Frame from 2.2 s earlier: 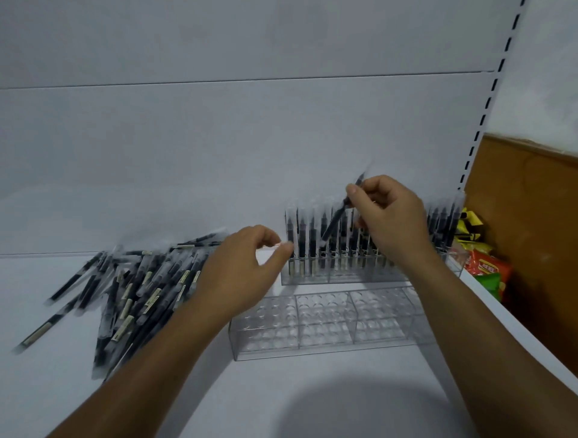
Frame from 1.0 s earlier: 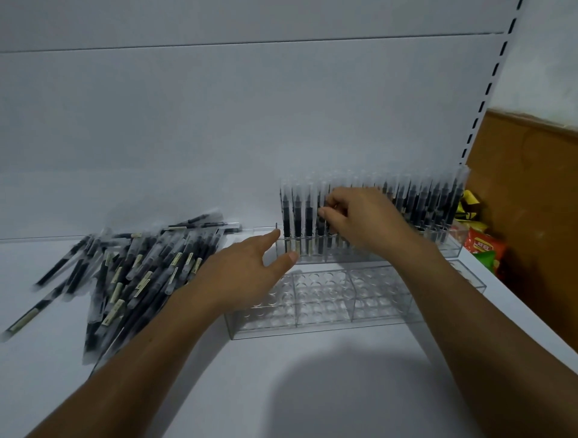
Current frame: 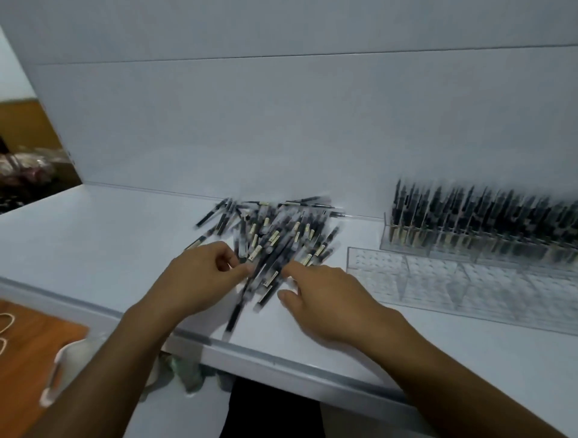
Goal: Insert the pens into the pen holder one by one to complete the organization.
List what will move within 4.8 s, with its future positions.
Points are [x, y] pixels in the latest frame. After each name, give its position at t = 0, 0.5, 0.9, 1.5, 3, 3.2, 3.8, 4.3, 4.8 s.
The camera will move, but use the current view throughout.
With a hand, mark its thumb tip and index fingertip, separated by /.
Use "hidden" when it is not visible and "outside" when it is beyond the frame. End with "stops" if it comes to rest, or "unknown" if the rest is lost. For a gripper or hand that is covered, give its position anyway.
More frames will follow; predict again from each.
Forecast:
black pen with clear cap: [321, 258] [312, 278] [316, 286] [312, 262] [463, 188] [445, 212] [444, 215] hidden hidden
black pen with clear cap: [239, 304] [234, 301] [230, 254] [268, 248] [426, 184] [426, 184] [429, 187] [441, 196] [437, 187]
black pen with clear cap: hidden hidden hidden [280, 262] [431, 187] [431, 188] [434, 190] [450, 191] [484, 191]
left hand: [255, 261]/[237, 269] [235, 304]/[235, 293] [218, 276]/[215, 275] [285, 265]/[263, 261] [422, 200]/[440, 193] [422, 200]/[439, 194] [423, 203]/[441, 197] [435, 211]/[450, 206] [427, 205]/[443, 200]
right hand: [276, 285]/[280, 272] [278, 301]/[291, 311] [293, 303]/[306, 312] [315, 281]/[311, 266] [451, 201]/[453, 203] [437, 217]/[447, 219] [439, 214]/[448, 220] [456, 189]/[450, 198] [486, 184]/[488, 192]

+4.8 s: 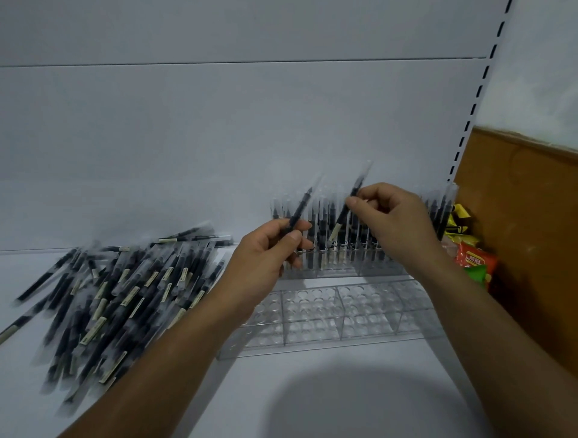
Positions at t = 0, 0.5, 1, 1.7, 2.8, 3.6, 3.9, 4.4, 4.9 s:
black pen with clear cap: [300, 210] [303, 211] [307, 212] [332, 214] [344, 235] hidden hidden hidden hidden
black pen with clear cap: [348, 206] [349, 208] [337, 234] hidden hidden hidden hidden hidden hidden
black pen with clear cap: hidden hidden hidden hidden hidden hidden hidden [177, 271] [182, 240]
black pen with clear cap: hidden hidden hidden hidden hidden hidden hidden [145, 245] [129, 213]
left hand: [294, 231]/[309, 222] [298, 233]/[311, 225] [301, 235]/[314, 227] [324, 238]/[335, 233] [325, 280]/[317, 253] [145, 271]/[141, 263] [151, 262]/[136, 271] [153, 259]/[141, 268] [141, 225]/[142, 221]
right hand: [348, 198]/[351, 207] [347, 201]/[354, 207] [336, 216]/[342, 222] [326, 215]/[327, 225] [340, 229]/[353, 238] [163, 259]/[180, 263] [179, 257]/[197, 268] [172, 263]/[176, 269] [180, 244]/[185, 254]

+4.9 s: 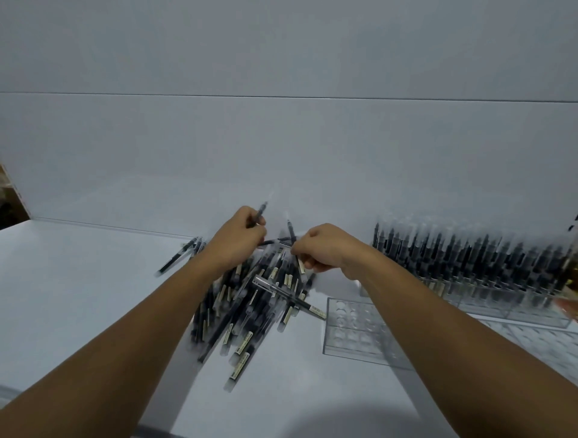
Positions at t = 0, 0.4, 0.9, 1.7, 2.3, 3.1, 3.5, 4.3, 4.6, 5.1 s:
black pen with clear cap: [295, 246] [320, 239] [397, 214] [483, 239] [477, 271] hidden hidden hidden hidden hidden
black pen with clear cap: [256, 217] [279, 264] [293, 235] [427, 238] [431, 244] [437, 252] [437, 252] [439, 253] stops
black pen with clear cap: [289, 296] [298, 302] [328, 242] [477, 228] [485, 237] [534, 248] [568, 222] [477, 267] [477, 268] [480, 271]
left hand: [263, 228]/[265, 225] [289, 299]/[289, 272] [306, 249]/[305, 245] [449, 248]/[454, 237] [456, 253]/[464, 241] [455, 256]/[461, 255] [453, 256]/[460, 256] [451, 258]/[461, 259] [450, 257]/[460, 261] [448, 259]/[460, 265]
right hand: [293, 249]/[297, 258] [320, 243]/[321, 250] [392, 221]/[395, 214] [475, 247]/[475, 246] [472, 262]/[478, 271] [538, 226]/[543, 218] [541, 232]/[529, 225] [469, 264]/[489, 282] [468, 265]/[493, 284] [479, 269]/[488, 280]

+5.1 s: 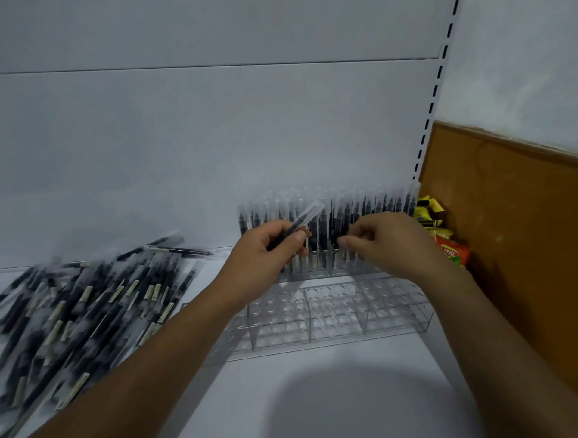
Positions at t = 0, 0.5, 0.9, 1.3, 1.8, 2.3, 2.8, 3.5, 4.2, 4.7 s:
black pen with clear cap: [294, 228] [317, 222] [378, 200] [359, 218] [346, 231] hidden hidden hidden hidden hidden
black pen with clear cap: hidden hidden hidden hidden [181, 252] [164, 253] [169, 246] [161, 243] [204, 235] [310, 191]
black pen with clear cap: hidden hidden hidden hidden hidden hidden [141, 245] [125, 208] [141, 247] [199, 186]
left hand: [300, 231]/[311, 235] [328, 222]/[335, 237] [314, 274]/[307, 243] [313, 273]/[308, 249] [309, 268]/[306, 254] [157, 255]/[160, 249] [140, 246]/[145, 234] [132, 210]/[130, 214] [155, 253]/[140, 267] [226, 177]/[233, 187]
right hand: [335, 234]/[346, 242] [326, 215]/[322, 219] [393, 174]/[394, 178] [361, 192]/[365, 191] [344, 217]/[357, 225] [168, 258]/[176, 256] [185, 252]/[187, 246] [163, 243]/[147, 228] [202, 243]/[194, 245] [306, 193]/[297, 189]

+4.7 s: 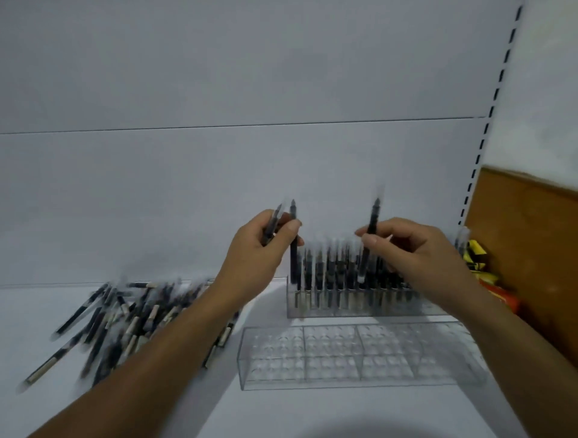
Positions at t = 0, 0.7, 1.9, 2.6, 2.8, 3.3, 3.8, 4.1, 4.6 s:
black pen with clear cap: [370, 236] [414, 262] hidden hidden hidden hidden hidden hidden hidden
black pen with clear cap: [271, 226] [356, 256] [369, 262] [373, 266] [381, 270] [465, 245] [436, 267] [426, 276] hidden
black pen with clear cap: [294, 239] [379, 254] [451, 239] [409, 274] hidden hidden hidden hidden hidden
left hand: [295, 220]/[298, 227] [386, 255]/[383, 254] [389, 258]/[384, 275] [385, 265]/[382, 282] [392, 272]/[388, 292] [389, 316]/[382, 282] [390, 321]/[384, 291] [390, 321]/[382, 296] [253, 287]/[252, 278]
right hand: [366, 237]/[357, 233] [407, 262]/[409, 261] [463, 223]/[457, 222] [407, 268]/[401, 264] [388, 271]/[381, 261] [484, 219]/[483, 223] [431, 250]/[436, 247] [421, 271]/[431, 274] [309, 286]/[313, 287]

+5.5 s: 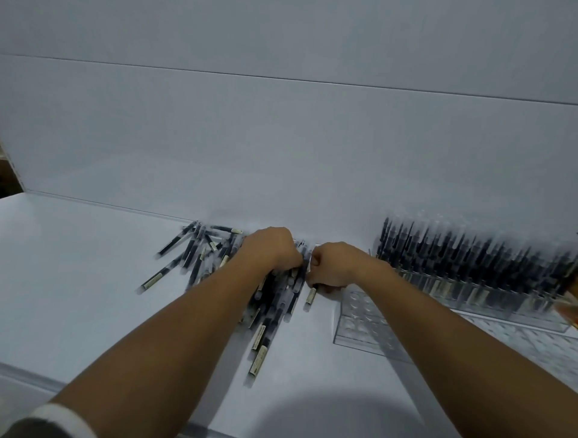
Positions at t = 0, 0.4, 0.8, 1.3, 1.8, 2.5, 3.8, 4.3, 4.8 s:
black pen with clear cap: [314, 287] [324, 263] [365, 233] outside outside [565, 282] hidden hidden hidden
black pen with clear cap: hidden [296, 251] [324, 214] [505, 234] [551, 263] [548, 265] [567, 288] hidden hidden
black pen with clear cap: hidden [290, 252] [320, 211] [498, 226] [543, 254] [542, 257] [545, 259] [571, 265] outside
left hand: [296, 258]/[283, 260] [292, 253]/[288, 254] [326, 215]/[327, 204] [498, 244]/[503, 220] [543, 273]/[547, 248] [538, 277]/[545, 254] [535, 279]/[542, 262] [547, 287]/[562, 273] [524, 331]/[504, 290]
right hand: [309, 280]/[318, 277] [322, 255]/[327, 248] [360, 226]/[361, 215] outside outside [564, 275]/[565, 283] [565, 282]/[573, 291] [557, 271]/[548, 263] outside

